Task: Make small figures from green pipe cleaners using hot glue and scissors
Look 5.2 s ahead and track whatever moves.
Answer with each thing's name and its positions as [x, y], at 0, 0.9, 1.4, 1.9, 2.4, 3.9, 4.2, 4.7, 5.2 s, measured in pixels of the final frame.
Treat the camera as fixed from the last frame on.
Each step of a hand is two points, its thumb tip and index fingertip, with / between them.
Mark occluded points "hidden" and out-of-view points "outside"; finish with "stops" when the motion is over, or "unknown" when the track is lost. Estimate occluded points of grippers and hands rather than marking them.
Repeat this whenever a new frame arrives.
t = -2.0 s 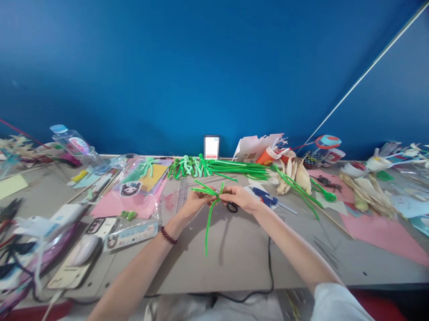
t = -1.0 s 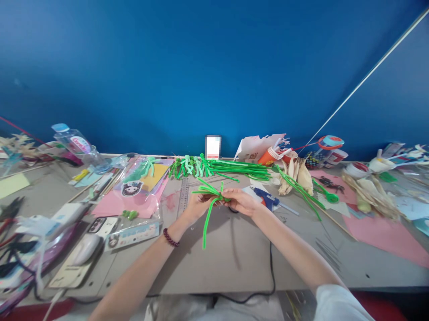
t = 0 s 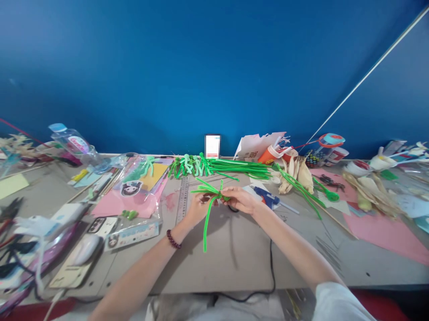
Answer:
green pipe cleaner figure: [216, 196] [216, 197] [218, 195] [216, 192] [215, 186] [214, 191] stops
left hand: [220, 199]/[219, 198] [207, 185]/[217, 195] [218, 197]/[218, 197] [217, 194]/[214, 189] [207, 185]/[209, 181] [215, 192]/[214, 197] [212, 190]/[214, 191] [216, 194]/[217, 190] [215, 192]/[214, 193]
right hand: [221, 193]/[222, 195] [221, 194]/[222, 191] [222, 190]/[220, 182] [220, 195]/[220, 195] [225, 187]/[224, 187] [223, 190]/[218, 191] [224, 189]/[220, 190] [222, 189]/[224, 192] [220, 191]/[219, 195]

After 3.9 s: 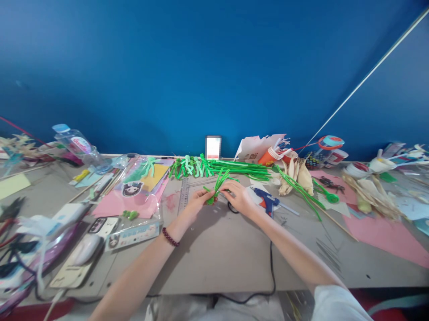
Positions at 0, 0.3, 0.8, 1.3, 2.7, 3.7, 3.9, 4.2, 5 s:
right hand: [223, 191]/[219, 192] [225, 190]/[221, 191] [223, 190]/[224, 193] [220, 192]/[220, 196] [220, 195]/[219, 201] [221, 197]/[218, 202] [219, 201]/[218, 205] [223, 193]/[221, 195] [225, 189]/[222, 191]

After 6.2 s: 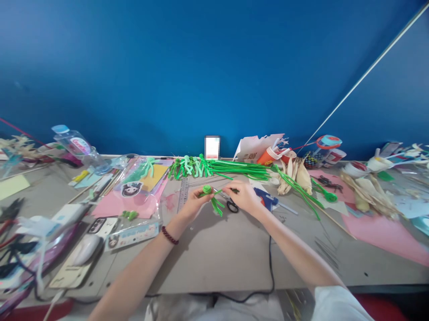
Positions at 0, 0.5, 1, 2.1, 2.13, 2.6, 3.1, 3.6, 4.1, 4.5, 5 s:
left hand: [214, 196]/[214, 193] [213, 193]/[213, 190] [214, 193]/[213, 192] [213, 192]/[212, 194] [213, 192]/[213, 194] [220, 199]/[220, 201] [212, 191]/[211, 190] [212, 191]/[213, 193] [213, 192]/[211, 192] [218, 198]/[218, 198] [213, 192]/[211, 191]
right hand: [224, 189]/[223, 193] [221, 196]/[220, 201] [223, 193]/[222, 198] [220, 199]/[219, 204] [220, 199]/[220, 204] [227, 187]/[226, 191] [221, 197]/[221, 202] [224, 193]/[222, 197] [220, 200]/[221, 203] [228, 188]/[225, 191] [220, 199]/[221, 207]

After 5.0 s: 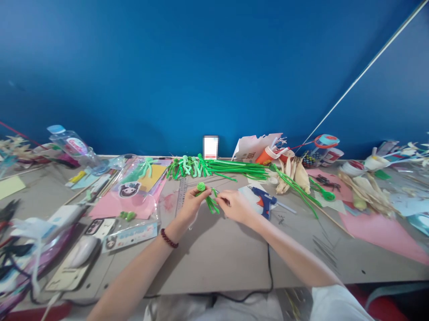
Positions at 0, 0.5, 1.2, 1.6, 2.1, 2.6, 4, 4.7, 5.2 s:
green pipe cleaner figure: [207, 195] [211, 200] [211, 202] [215, 206] [213, 199] [217, 203] [215, 199] [215, 201] [210, 198]
left hand: [211, 191]/[210, 191] [211, 191]/[209, 196] [215, 194]/[214, 197] [219, 202]/[223, 205] [213, 194]/[216, 194] [214, 200]/[220, 198] [212, 198]/[215, 196] [216, 194]/[215, 191] [209, 188]/[207, 188]
right hand: [219, 199]/[219, 207] [226, 193]/[223, 200] [222, 198]/[222, 204] [223, 190]/[222, 195] [220, 199]/[222, 204] [222, 193]/[224, 198] [223, 190]/[224, 198] [225, 186]/[226, 191] [237, 183]/[234, 180]

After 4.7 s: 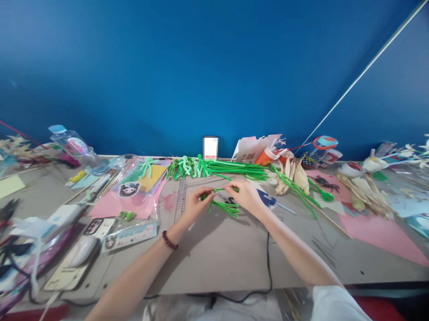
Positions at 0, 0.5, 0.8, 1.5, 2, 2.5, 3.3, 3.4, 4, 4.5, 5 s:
green pipe cleaner figure: [214, 202] [210, 198] [209, 197] [205, 193] [207, 197] [208, 199] [216, 206] [216, 206] [217, 208] [213, 203] [210, 201]
black-handled scissors: [229, 202] [229, 202] [229, 204] [228, 202] [223, 203] [221, 205] [221, 211] [221, 212] [222, 213] [227, 205] [228, 205]
left hand: [215, 194]/[215, 191] [208, 188]/[207, 189] [207, 187]/[206, 188] [203, 185]/[202, 186] [205, 190]/[203, 191] [206, 190]/[205, 191] [215, 196]/[213, 199] [215, 197]/[214, 200] [216, 198]/[215, 204] [213, 194]/[213, 191] [210, 191]/[209, 190]
right hand: [225, 187]/[226, 192] [236, 183]/[233, 180] [231, 205]/[233, 205] [232, 207]/[232, 205] [223, 209]/[226, 207] [220, 212]/[225, 208] [215, 212]/[224, 213] [215, 212]/[224, 213] [215, 212]/[227, 216] [220, 206]/[225, 210] [226, 209]/[230, 206]

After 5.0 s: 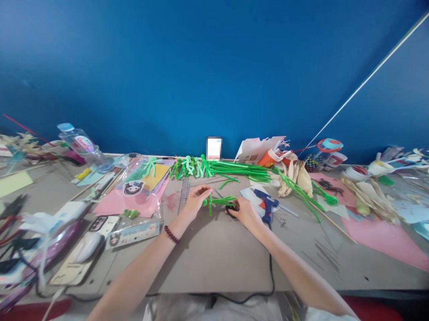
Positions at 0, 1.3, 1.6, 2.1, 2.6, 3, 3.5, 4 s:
green pipe cleaner figure: [212, 202] [213, 203] [216, 196] [215, 193] [209, 190] [214, 188] [210, 192] [209, 194]
left hand: [213, 191]/[212, 190] [210, 187]/[213, 192] [210, 193]/[216, 192] [216, 194]/[213, 198] [209, 195]/[212, 188] [206, 190]/[205, 181] [215, 193]/[213, 195] [215, 194]/[214, 195]
right hand: [229, 210]/[233, 207] [218, 194]/[219, 196] [225, 185]/[226, 188] [222, 188]/[223, 187] [222, 188]/[221, 187] [226, 183]/[225, 184] [224, 188]/[222, 189] [223, 190]/[221, 193]

